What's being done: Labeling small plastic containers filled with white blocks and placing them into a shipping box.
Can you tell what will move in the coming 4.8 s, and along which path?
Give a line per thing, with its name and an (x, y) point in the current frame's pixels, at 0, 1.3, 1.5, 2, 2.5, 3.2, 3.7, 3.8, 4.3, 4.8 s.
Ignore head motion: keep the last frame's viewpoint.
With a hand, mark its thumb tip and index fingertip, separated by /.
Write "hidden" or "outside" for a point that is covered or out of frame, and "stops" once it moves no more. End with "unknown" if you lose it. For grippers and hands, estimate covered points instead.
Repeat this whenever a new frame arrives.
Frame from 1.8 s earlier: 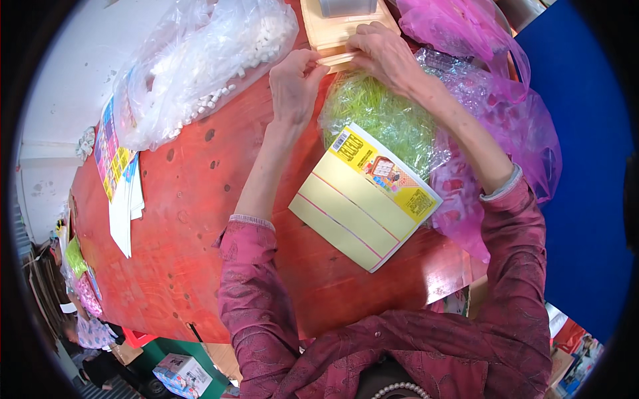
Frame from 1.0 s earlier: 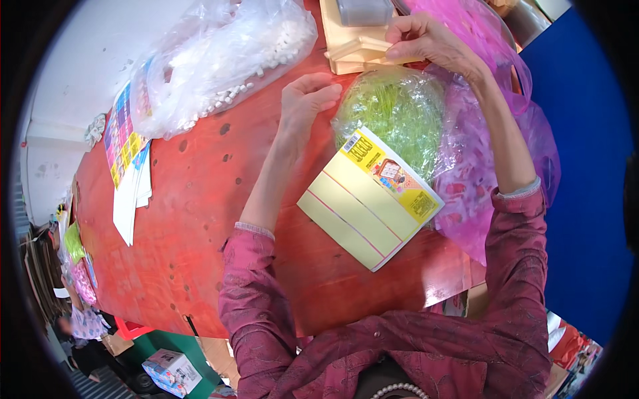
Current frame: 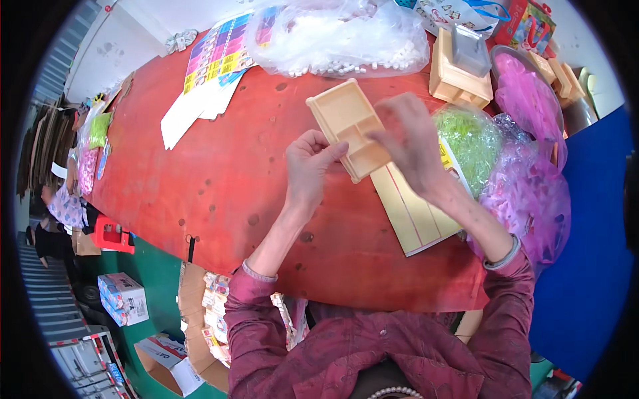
beige compartment tray: (350, 129) (359, 169) (355, 170) (349, 130) (328, 107) (328, 107) (328, 107) (328, 107) (334, 108) (334, 107)
beige compartment tray: (347, 132) (346, 169) (342, 170) (291, 159) (307, 152) (446, 68) (458, 84) stops
left hand: (345, 142)/(342, 143) (345, 174)/(352, 177) (342, 178)/(348, 180) (278, 171)/(286, 170) (286, 160)/(292, 162) (358, 128)/(366, 129) (355, 131)/(360, 132) (342, 126)/(346, 126) (336, 122)/(334, 108) (329, 92)/(330, 81)
right hand: (372, 132)/(383, 115) (360, 179)/(361, 187) (360, 179)/(357, 187) (354, 137)/(355, 142) (320, 145)/(322, 143) (463, 79)/(460, 69) (474, 99)/(473, 91) (473, 99)/(469, 82) (486, 107)/(475, 75) (344, 18)/(342, 17)

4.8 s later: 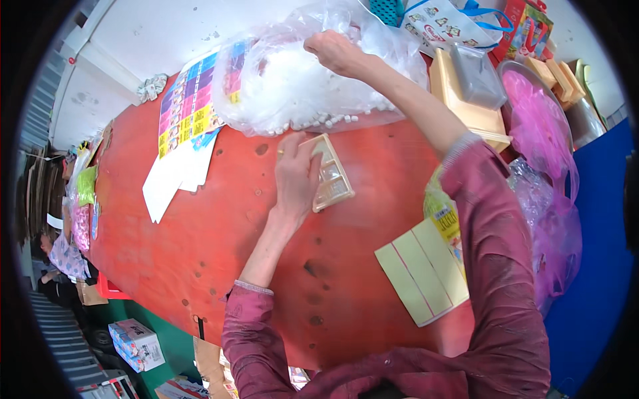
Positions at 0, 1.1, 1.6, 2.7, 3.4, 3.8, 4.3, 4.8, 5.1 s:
beige compartment tray: (324, 173) (326, 176) (336, 201) (337, 195) stops
handful of white blocks: hidden hidden (313, 179) (328, 177) stops
left hand: (317, 155)/(316, 141) (330, 189)/(304, 150) (347, 218)/(303, 164) (336, 205)/(325, 158) (336, 208)/(326, 163) (339, 219)/(329, 172) (331, 216)/(313, 172) (335, 218)/(324, 172) (331, 212)/(314, 170)
right hand: (323, 51)/(320, 49) (313, 44)/(315, 41) (327, 180)/(311, 171) (364, 179)/(360, 172) (331, 153)/(330, 148) (331, 153)/(330, 146) (333, 172)/(323, 168) (321, 146)/(319, 144) (322, 143)/(325, 141)

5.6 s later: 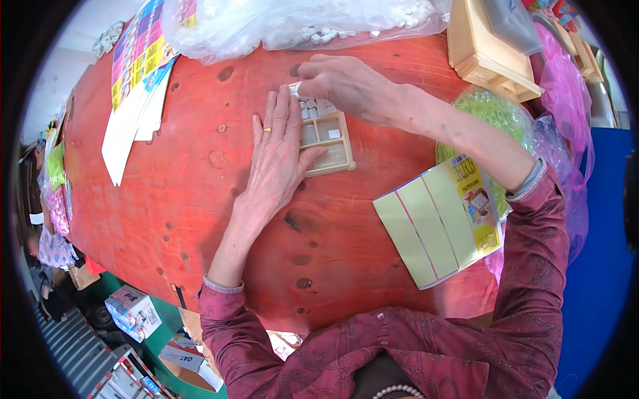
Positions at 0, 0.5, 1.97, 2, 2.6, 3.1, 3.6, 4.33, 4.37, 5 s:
beige compartment tray: (323, 126) (325, 126) (321, 130) (320, 130) (325, 126) (334, 129) (351, 146) stops
handful of white blocks: (316, 106) (316, 106) (316, 106) (316, 106) (319, 90) (344, 112) stops
right hand: (321, 96)/(313, 92) (323, 89)/(317, 82) (329, 94)/(314, 77) (328, 106)/(311, 83) (318, 142)/(301, 97) (405, 143)/(402, 97) (581, 107)/(582, 98) (589, 128)/(587, 120) (591, 134)/(591, 126) (546, 192)/(546, 187)

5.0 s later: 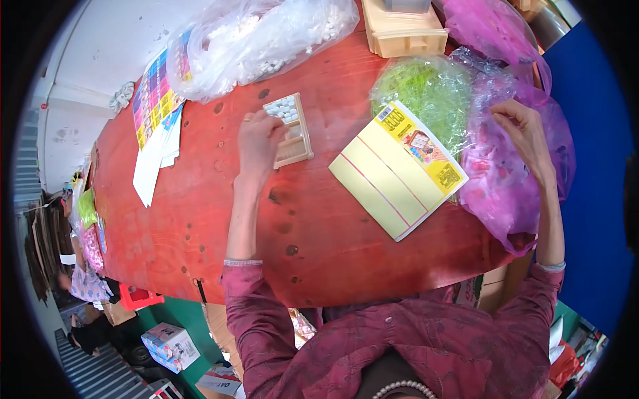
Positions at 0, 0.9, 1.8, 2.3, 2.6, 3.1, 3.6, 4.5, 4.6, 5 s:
thin green plastic piece: hidden hidden hidden hidden hidden hidden hidden (424, 63) (405, 73) (294, 151)
left hand: (283, 128)/(280, 125) (217, 33)/(208, 29) (377, 169)/(384, 138) (389, 206)/(396, 168) (389, 213)/(395, 174) (336, 195)/(337, 168) (287, 180)/(283, 161) (292, 181)/(288, 158) (293, 183)/(288, 160) (298, 188)/(288, 161)
right hand: (498, 116)/(497, 112) (508, 132)/(508, 125) (528, 115)/(527, 110) (423, 82)/(420, 78) (411, 84)/(407, 83) (432, 72)/(431, 72) (444, 67)/(445, 66) (421, 56)/(423, 56) (401, 59)/(400, 64) (304, 141)/(302, 138)

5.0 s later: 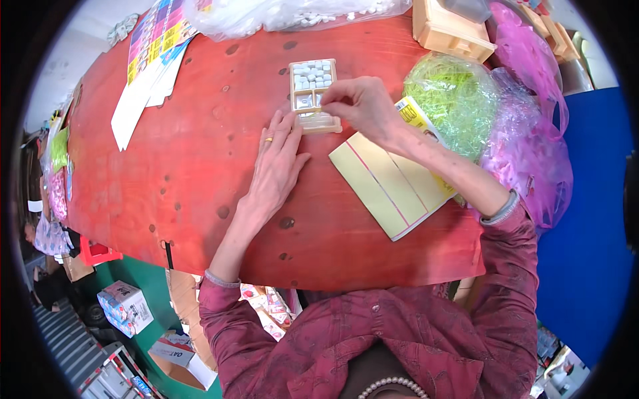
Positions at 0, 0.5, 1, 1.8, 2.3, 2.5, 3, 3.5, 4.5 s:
small pink packet: hidden hidden hidden hidden hidden hidden (391, 69) (323, 125) (323, 125)
left hand: (303, 156)/(301, 124) (290, 154)/(295, 125) (289, 147)/(295, 122) (294, 146)/(292, 114) (298, 143)/(295, 117) (299, 143)/(295, 119) (304, 139)/(302, 116) (307, 142)/(302, 120) (308, 124)/(308, 116)
right hand: (328, 106)/(325, 102) (432, 103)/(430, 94) (525, 192)/(527, 187) (556, 142)/(556, 142) (535, 62)/(531, 58) (536, 57)/(535, 56) (391, 68)/(385, 65) (324, 100)/(323, 96) (519, 187)/(524, 183)

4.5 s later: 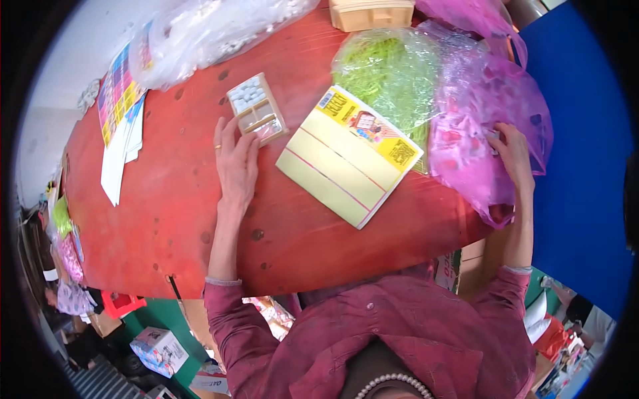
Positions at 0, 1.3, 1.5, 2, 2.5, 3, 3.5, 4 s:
small red and white sachet: (494, 136) (277, 130) (267, 139) (272, 136) (265, 138) (262, 143) (252, 130) (258, 142)
left hand: (254, 141)/(253, 133) (261, 174)/(250, 146) (261, 171)/(249, 144) (270, 169)/(261, 138) (267, 170)/(259, 142) (259, 165)/(250, 140) (247, 137)/(246, 133) (257, 147)/(251, 148)
right hand: (492, 135)/(497, 129) (286, 122)/(286, 121) (271, 129)/(273, 125) (284, 127)/(285, 120) (279, 137)/(278, 134) (280, 135)/(273, 133) (260, 131)/(260, 123) (270, 142)/(271, 139)

